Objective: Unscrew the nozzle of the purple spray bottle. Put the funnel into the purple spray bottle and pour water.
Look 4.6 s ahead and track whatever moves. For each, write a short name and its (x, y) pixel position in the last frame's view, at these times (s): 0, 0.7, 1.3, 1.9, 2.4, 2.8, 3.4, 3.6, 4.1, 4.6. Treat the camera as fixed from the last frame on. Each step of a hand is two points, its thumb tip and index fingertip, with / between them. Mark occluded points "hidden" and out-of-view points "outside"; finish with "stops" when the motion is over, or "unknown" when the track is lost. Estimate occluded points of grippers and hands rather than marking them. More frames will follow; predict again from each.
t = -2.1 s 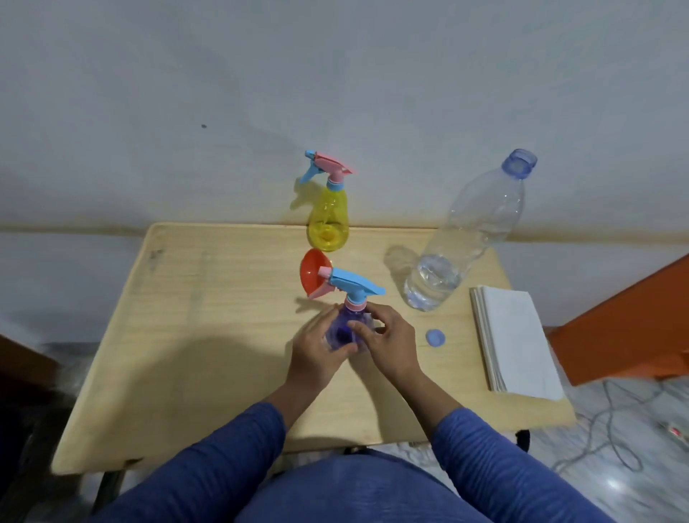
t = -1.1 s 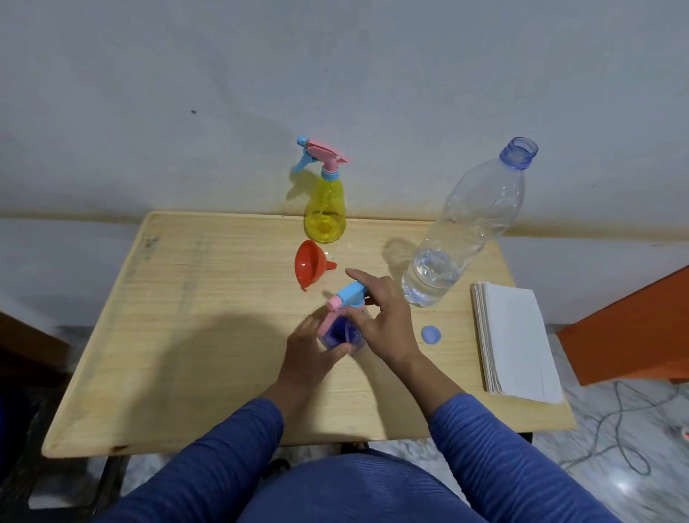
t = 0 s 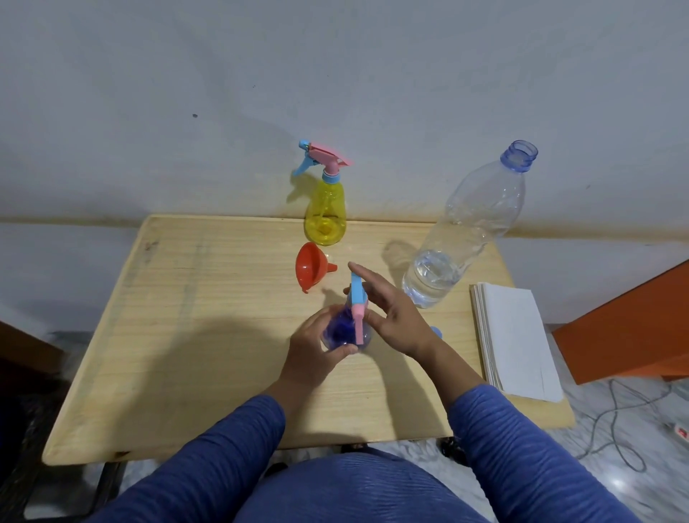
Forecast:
blue spray nozzle with pink trigger: (357, 295) (364, 225) (360, 270) (358, 274) (355, 277) (355, 277) (355, 277) (355, 277) (355, 277) hidden
red funnel: (312, 266) (312, 266) (312, 266) (314, 265) (334, 233) (369, 260) (361, 290) stops
large clear water bottle: (470, 222) (470, 222) (470, 222) (470, 222) (470, 222) (470, 222) (470, 222) (470, 222) (470, 215) (436, 238)
right hand: (354, 307)/(351, 262) (370, 242)/(377, 217) (363, 285)/(373, 261) (328, 276)/(310, 249) (342, 249)/(341, 226) (382, 283)/(386, 255) (365, 321)/(372, 284) (398, 308)/(412, 269) (433, 222)/(520, 185) (422, 256)/(442, 177)

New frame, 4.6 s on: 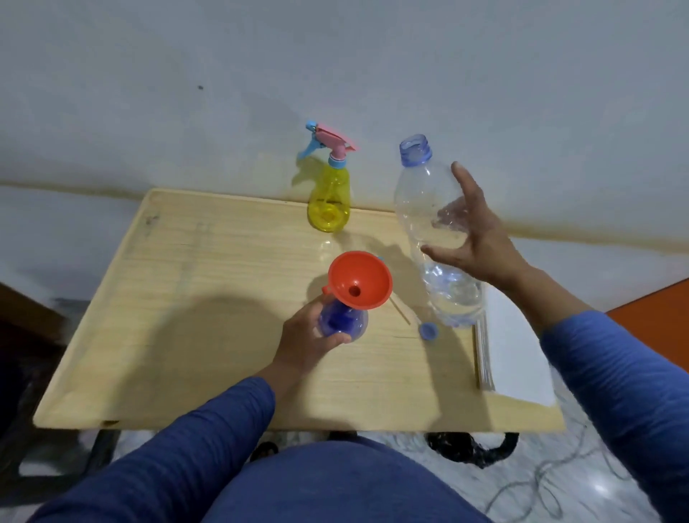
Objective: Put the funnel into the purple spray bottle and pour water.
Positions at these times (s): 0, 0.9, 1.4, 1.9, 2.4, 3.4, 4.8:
large clear water bottle: (438, 232) (478, 278) (475, 271) (474, 267) (478, 263) (486, 233) (501, 228)
right hand: (423, 250)/(450, 168) (474, 295)/(427, 247) (477, 289)/(424, 247) (475, 287)/(422, 248) (479, 287)/(423, 246) (466, 251)/(509, 167) (359, 306)/(366, 287)

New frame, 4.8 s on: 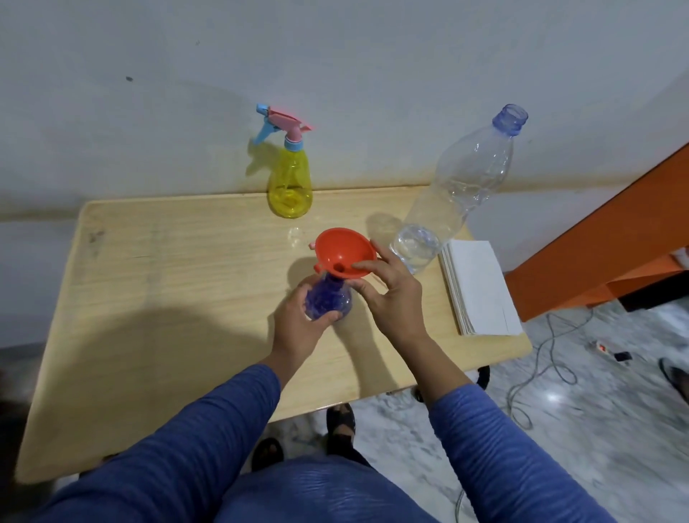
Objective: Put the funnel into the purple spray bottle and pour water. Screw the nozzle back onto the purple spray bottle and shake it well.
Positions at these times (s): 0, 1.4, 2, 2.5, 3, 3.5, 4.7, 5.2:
blue spray nozzle with pink trigger: hidden (327, 257) (330, 240) (373, 118) (365, 178) (341, 249) (333, 254) (342, 253)
red funnel: (344, 253) (292, 253) (279, 265) stops
right hand: (348, 281)/(352, 261) (295, 247)/(296, 231) (339, 239)/(337, 217) (368, 156)/(383, 114) (357, 210)/(382, 173) (340, 269)/(351, 225) (336, 274)/(335, 236) (333, 277)/(340, 238)

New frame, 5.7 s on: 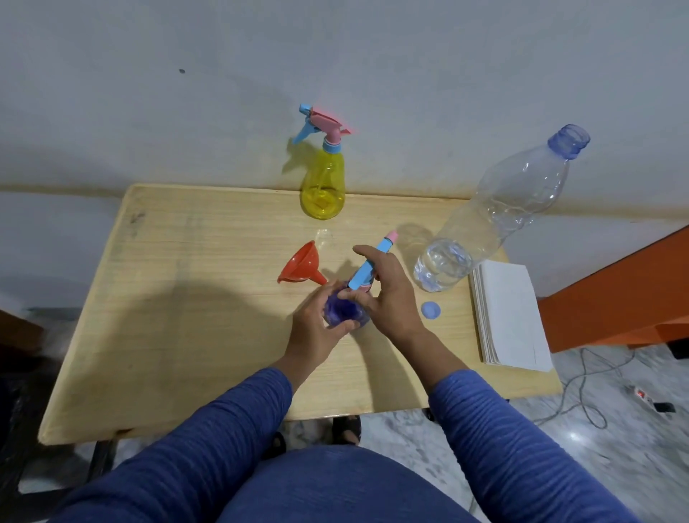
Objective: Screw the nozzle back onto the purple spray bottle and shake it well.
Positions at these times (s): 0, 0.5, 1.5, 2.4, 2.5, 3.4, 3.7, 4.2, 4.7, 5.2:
purple spray bottle: (346, 306) (347, 303) (372, 294) (350, 306) (351, 307) (351, 301) (349, 303) (350, 305) (322, 232) (253, 195)
blue spray nozzle with pink trigger: (369, 265) (369, 265) (368, 215) (305, 235) (306, 235) (350, 245) (360, 259) (359, 265) (307, 160) (237, 133)
left hand: (356, 323)/(343, 280) (359, 320)/(342, 279) (319, 306)/(300, 288) (228, 320)/(201, 316) (228, 320)/(201, 316) (313, 305)/(301, 287) (354, 314)/(341, 282) (350, 324)/(339, 284) (316, 258)/(298, 209) (259, 211)/(238, 176)
right hand: (341, 290)/(351, 248) (358, 286)/(367, 241) (352, 216)/(352, 181) (294, 231)/(283, 232) (298, 230)/(286, 229) (334, 250)/(319, 236) (343, 268)/(341, 237) (357, 311)/(366, 284) (315, 236)/(332, 203) (254, 202)/(261, 170)

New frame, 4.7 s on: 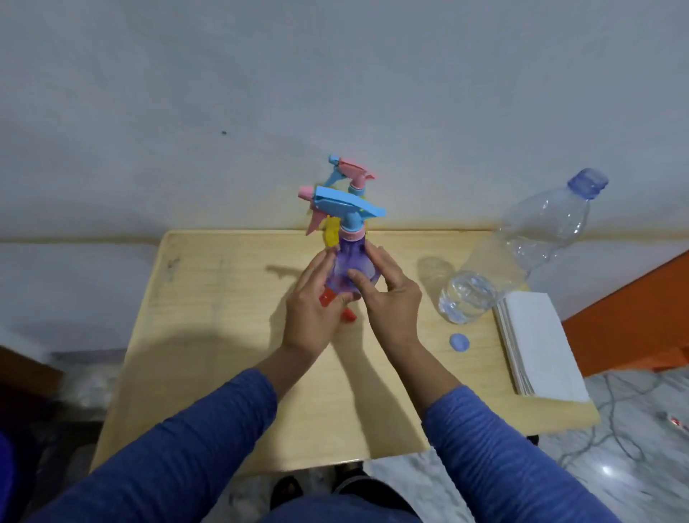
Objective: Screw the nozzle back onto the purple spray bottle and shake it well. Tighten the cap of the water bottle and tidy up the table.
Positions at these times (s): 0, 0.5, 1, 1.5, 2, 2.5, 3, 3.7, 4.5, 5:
purple spray bottle: (352, 269) (280, 237) (269, 232) stops
blue spray nozzle with pink trigger: (343, 206) (269, 182) (261, 183) (255, 188) stops
large clear water bottle: (520, 246) (520, 246) (520, 246) (520, 246) (520, 246) (520, 246) (520, 246) (541, 243) (537, 246) (531, 241)
blue bottle cap: (460, 342) (460, 342) (460, 342) (460, 342) (460, 342) (460, 342) (460, 342) (460, 339) (639, 175) (612, 170)
left hand: (349, 294)/(330, 249) (288, 251)/(268, 220) (273, 234)/(262, 214) (280, 236)/(259, 217) (272, 251)/(261, 232) (287, 245)/(273, 241) (392, 254)/(371, 244) (550, 258)/(504, 194) (538, 259)/(511, 212) (530, 257)/(504, 213)
right hand: (350, 274)/(364, 242) (284, 243)/(289, 213) (276, 236)/(275, 207) (280, 236)/(273, 211) (295, 253)/(300, 239) (319, 238)/(328, 226) (428, 284)/(438, 272) (461, 354)/(449, 326) (609, 185)/(626, 153) (576, 176)/(603, 166)

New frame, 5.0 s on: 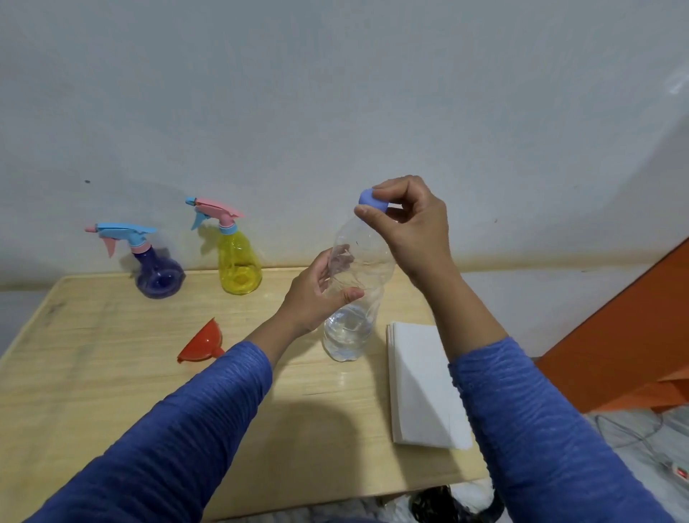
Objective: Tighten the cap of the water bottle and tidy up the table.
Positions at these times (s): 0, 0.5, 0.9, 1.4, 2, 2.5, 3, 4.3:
red funnel: (203, 343) (203, 343) (203, 343) (203, 343) (203, 343) (203, 343) (203, 343) (297, 273)
large clear water bottle: (358, 276) (358, 277) (359, 277) (355, 276) (353, 279) (360, 274) (343, 275) (341, 197)
blue bottle cap: (372, 201) (370, 208) (372, 205) (366, 204) (368, 209) (372, 207) (347, 206) (353, 138)
left hand: (366, 292)/(348, 248) (367, 293)/(351, 245) (368, 293)/(351, 247) (363, 291)/(347, 248) (368, 290)/(347, 248) (355, 318)/(332, 266) (259, 333)/(256, 305) (312, 283)/(287, 261)
right hand: (359, 208)/(375, 197) (372, 216)/(353, 198) (357, 212)/(347, 184) (355, 205)/(351, 192) (351, 200)/(353, 194) (335, 290)/(395, 233) (325, 288)/(376, 236) (331, 212)/(378, 167)

